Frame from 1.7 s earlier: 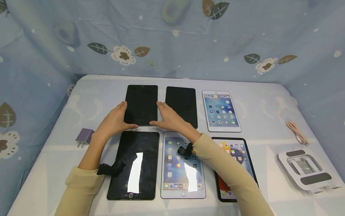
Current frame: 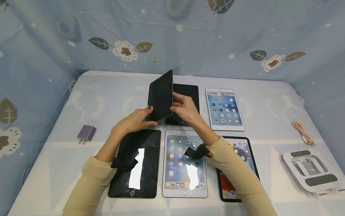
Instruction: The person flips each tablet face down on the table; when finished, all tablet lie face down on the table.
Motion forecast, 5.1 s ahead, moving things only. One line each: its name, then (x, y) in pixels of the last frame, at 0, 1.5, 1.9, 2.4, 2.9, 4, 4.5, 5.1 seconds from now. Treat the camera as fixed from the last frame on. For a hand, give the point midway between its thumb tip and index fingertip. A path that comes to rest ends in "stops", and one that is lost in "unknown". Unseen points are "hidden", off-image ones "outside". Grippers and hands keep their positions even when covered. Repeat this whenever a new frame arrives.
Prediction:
space gray tablet with black screen: (161, 97) (141, 93) (142, 97) (145, 101) stops
left hand: (153, 115) (131, 102) (128, 114) (130, 118) (128, 117) (170, 112) (173, 115) (174, 116)
right hand: (169, 99) (140, 108) (144, 112) (148, 114) (147, 115) (186, 97) (192, 98) (192, 96)

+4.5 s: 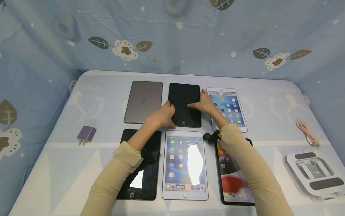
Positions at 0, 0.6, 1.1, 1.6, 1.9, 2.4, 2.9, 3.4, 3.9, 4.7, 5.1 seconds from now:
space gray tablet with black screen: (184, 104) (185, 104) (184, 104) (190, 100) (197, 100) (202, 98) (197, 96) (191, 96) (184, 96) (180, 99) (181, 102)
left hand: (173, 115) (174, 116) (174, 116) (179, 116) (186, 116) (193, 117) (194, 112) (194, 100) (179, 99) (167, 106) (168, 112)
right hand: (193, 98) (193, 96) (196, 94) (203, 90) (210, 90) (212, 84) (203, 81) (194, 83) (182, 95) (182, 110) (185, 113)

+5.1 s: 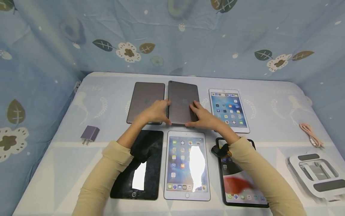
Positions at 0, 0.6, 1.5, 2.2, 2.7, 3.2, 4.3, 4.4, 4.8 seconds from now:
gold tablet with white front: (229, 110) (229, 110) (229, 110) (229, 109) (229, 107) (240, 104) (236, 100) (234, 100) (228, 100)
left hand: (170, 113) (171, 119) (192, 121) (219, 120) (218, 120) (228, 121) (243, 105) (241, 104) (229, 107)
right hand: (187, 114) (188, 115) (204, 106) (235, 108) (241, 99) (252, 93) (239, 94) (237, 97) (228, 108)

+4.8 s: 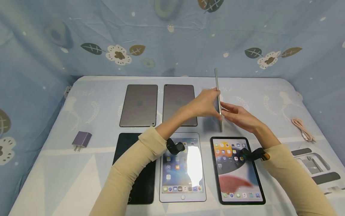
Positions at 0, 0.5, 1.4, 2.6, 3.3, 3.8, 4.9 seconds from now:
gold tablet with white front: (219, 100) (215, 104) (221, 107) stops
space gray tablet with black screen: (132, 167) (132, 167) (132, 167) (132, 167) (132, 166) (130, 168) (153, 160)
left hand: (220, 106) (210, 115) (208, 125) (133, 135) (123, 155) (124, 155) (150, 147)
right hand: (220, 107) (218, 111) (225, 115) (156, 133) (152, 141) (150, 137) (162, 124)

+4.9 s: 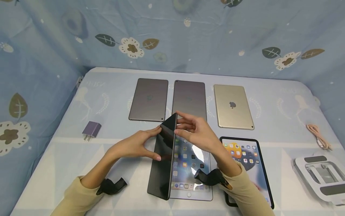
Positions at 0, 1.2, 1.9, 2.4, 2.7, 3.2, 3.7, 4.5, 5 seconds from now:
space gray tablet with black screen: (163, 157) (155, 157) (145, 157) (140, 160) stops
left hand: (160, 143) (153, 141) (133, 141) (122, 148) (124, 149) (130, 149) (164, 146) (173, 150) (175, 152)
right hand: (174, 121) (161, 137) (156, 150) (154, 158) (153, 161) (155, 165) (169, 151) (203, 142) (202, 137)

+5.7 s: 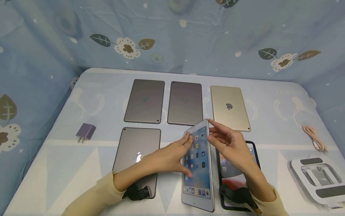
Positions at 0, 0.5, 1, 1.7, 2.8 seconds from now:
gold tablet with white front: (198, 165) (207, 164) (201, 164) (187, 163) (184, 163)
left hand: (191, 155) (201, 156) (200, 148) (177, 149) (169, 154)
right hand: (206, 129) (210, 129) (202, 134) (191, 143) (189, 150)

